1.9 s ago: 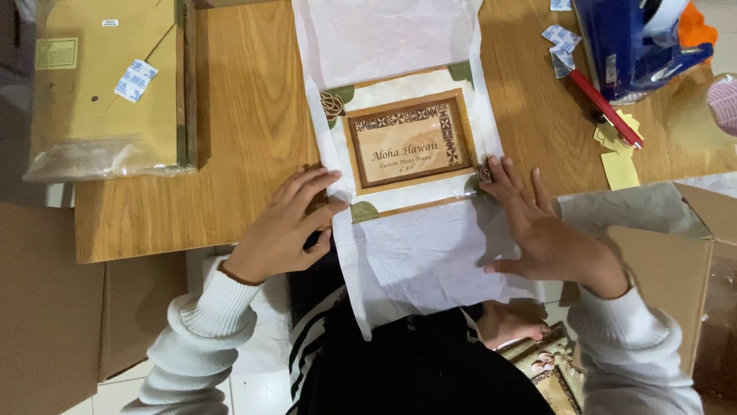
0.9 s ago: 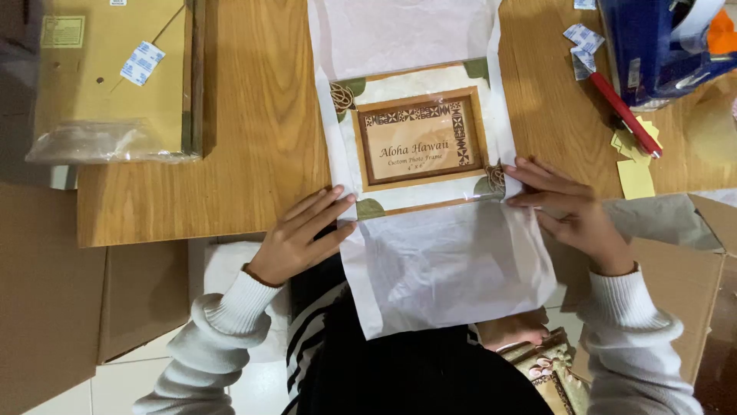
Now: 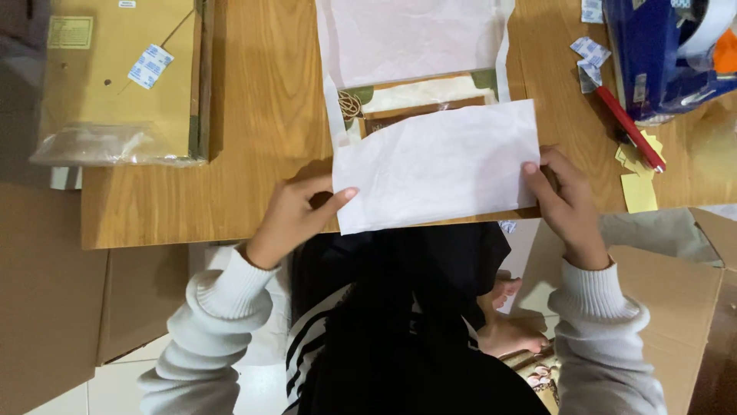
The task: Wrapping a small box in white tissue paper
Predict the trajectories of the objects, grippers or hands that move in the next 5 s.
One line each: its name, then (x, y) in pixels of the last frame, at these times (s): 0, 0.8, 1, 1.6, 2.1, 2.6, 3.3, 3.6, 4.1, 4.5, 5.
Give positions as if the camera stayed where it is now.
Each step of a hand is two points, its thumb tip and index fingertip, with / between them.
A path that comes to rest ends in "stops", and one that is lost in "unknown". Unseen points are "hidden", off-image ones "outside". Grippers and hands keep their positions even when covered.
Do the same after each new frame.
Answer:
white tissue paper sheet: (431, 141) (422, 135) (420, 131) (421, 132) (423, 123) (421, 120) (423, 118) (423, 117) (424, 120) stops
Aloha Hawaii photo frame: (420, 107) (417, 107) (421, 104) (420, 103) (420, 90) stops
left hand: (352, 194)/(348, 196) (342, 154)/(347, 159) (343, 154)/(347, 159) (347, 151)/(342, 156) (349, 138)/(352, 126) (351, 141)/(355, 128) (348, 126)/(345, 116) (351, 126)/(340, 109) (355, 130)/(328, 124) (345, 124)/(339, 109) (348, 136)/(335, 115)
right hand: (531, 166)/(529, 175) (513, 131)/(517, 125) (506, 119)/(512, 112) (504, 100)/(506, 102) (499, 99)/(501, 97) (485, 90)/(482, 91) (500, 92)/(506, 90) stops

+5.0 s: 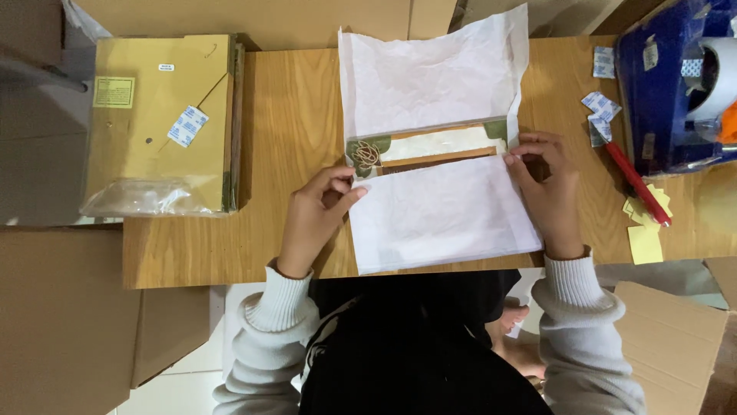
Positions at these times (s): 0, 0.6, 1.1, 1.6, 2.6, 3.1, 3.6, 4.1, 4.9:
white tissue paper sheet: (436, 181) (437, 181) (436, 181) (437, 181) (437, 179) (435, 178) (433, 180) (441, 197) (446, 182)
Aloha Hawaii photo frame: (434, 158) (434, 158) (434, 158) (434, 158) (434, 158) (434, 158) (434, 153) (432, 178) (420, 163)
left hand: (364, 193)/(353, 172) (357, 185)/(355, 166) (357, 187)/(350, 166) (358, 184)/(357, 167) (350, 188)/(367, 188) (356, 191)/(369, 184) (355, 196)/(371, 184) (381, 252)/(385, 234) (377, 225)/(410, 247)
right hand: (507, 154)/(515, 149) (507, 156)/(514, 152) (508, 154)/(513, 151) (508, 154)/(513, 152) (516, 148)/(519, 152) (512, 149)/(515, 149) (493, 177)/(514, 150) (496, 182)/(502, 145) (466, 144)/(453, 114)

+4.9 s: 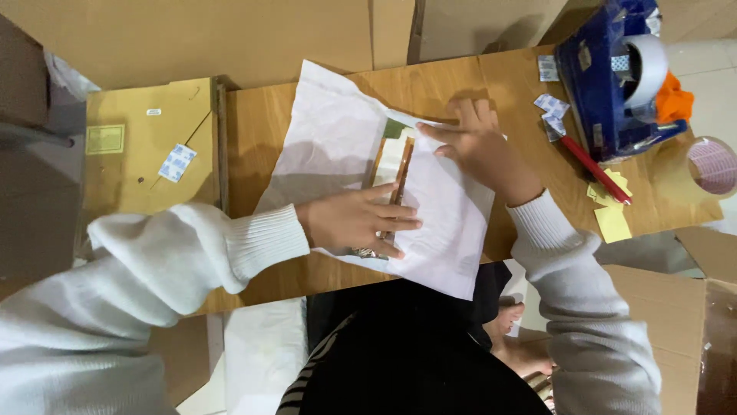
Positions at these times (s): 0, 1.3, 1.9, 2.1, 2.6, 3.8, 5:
white tissue paper sheet: (424, 190) (424, 124) (410, 136) (385, 128) (371, 124) (377, 184) (378, 185)
Aloha Hawaii photo frame: (397, 175) (357, 160) (345, 184) (325, 174) (367, 151) (369, 145) (371, 145)
left hand: (365, 238)/(398, 255) (375, 226)/(377, 225) (418, 204)/(420, 203) (430, 180)/(432, 179) (430, 163)/(438, 146) (301, 178)/(327, 159) (303, 162)/(299, 142)
right hand: (437, 154)/(422, 128) (354, 177)/(355, 138) (343, 207)/(335, 164) (324, 190)/(316, 159) (392, 105)/(370, 88) (392, 130)/(378, 103) (391, 130)/(377, 106)

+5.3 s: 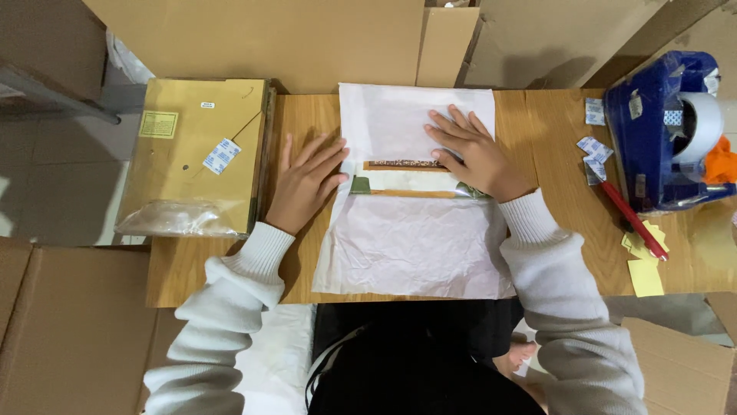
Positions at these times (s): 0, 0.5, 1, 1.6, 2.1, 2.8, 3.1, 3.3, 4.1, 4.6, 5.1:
left hand: (347, 176)/(349, 148) (345, 177)/(350, 153) (345, 177)/(351, 155) (345, 177)/(353, 163) (341, 191)/(348, 178) (356, 271)/(353, 183) (357, 275)/(354, 182) (334, 204)/(351, 181) (338, 229)/(344, 205) (333, 204)/(347, 201) (341, 210)/(350, 197)
right hand: (434, 154)/(423, 128) (497, 151)/(497, 136) (484, 169)/(503, 135) (481, 173)/(485, 157) (485, 197)/(489, 172) (484, 230)/(488, 174) (488, 218)/(487, 176) (505, 192)/(492, 179) (491, 220)/(489, 201) (500, 208)/(493, 203) (493, 208)/(490, 202)

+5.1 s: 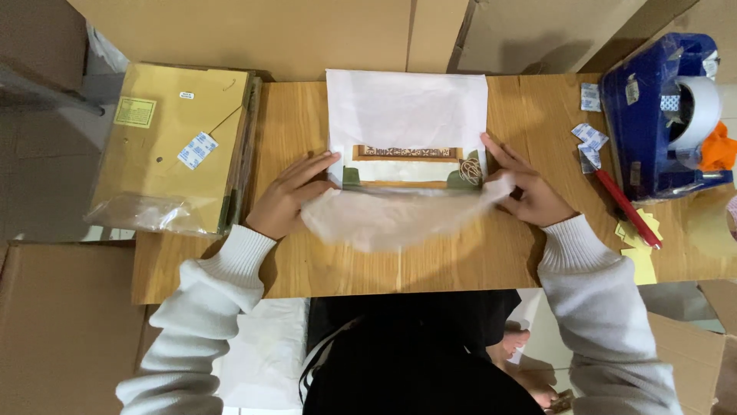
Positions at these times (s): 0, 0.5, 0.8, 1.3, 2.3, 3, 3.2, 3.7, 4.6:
white tissue paper sheet: (405, 198) (407, 199) (406, 199) (408, 197) (413, 144) (404, 201) (404, 195) (406, 195) (404, 202)
left hand: (330, 201)/(338, 188) (338, 194)/(335, 187) (337, 194)/(335, 186) (333, 197)/(335, 190) (335, 167)/(331, 179) (341, 236)/(344, 210) (350, 275)/(347, 239) (322, 262)/(318, 243) (350, 331)/(350, 298)
right hand: (485, 197)/(483, 191) (481, 199)/(484, 193) (481, 201)/(481, 193) (480, 205)/(485, 196) (492, 178)/(484, 166) (479, 185)/(484, 176) (478, 188)/(485, 177) (482, 199)/(488, 186) (482, 203)/(487, 188)

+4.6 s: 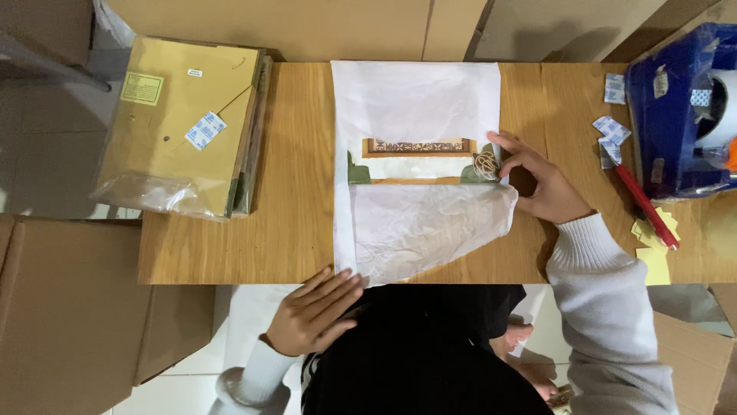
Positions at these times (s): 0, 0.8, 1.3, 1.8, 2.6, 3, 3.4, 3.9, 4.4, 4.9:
left hand: (358, 321)/(359, 288) (341, 206)/(347, 186) (332, 197)/(348, 192) (333, 187)/(341, 194) (340, 199)/(343, 187) (338, 198)/(345, 183) (338, 192)/(356, 171) (332, 192)/(359, 160) (331, 199)/(337, 185) (336, 212)/(341, 194)
right hand: (497, 197)/(504, 181) (493, 199)/(500, 177) (493, 201)/(499, 177) (492, 201)/(499, 177) (498, 197)/(521, 173) (525, 188)/(512, 144) (493, 174)/(510, 130) (487, 176)/(504, 148) (502, 197)/(499, 191) (495, 208)/(490, 188)

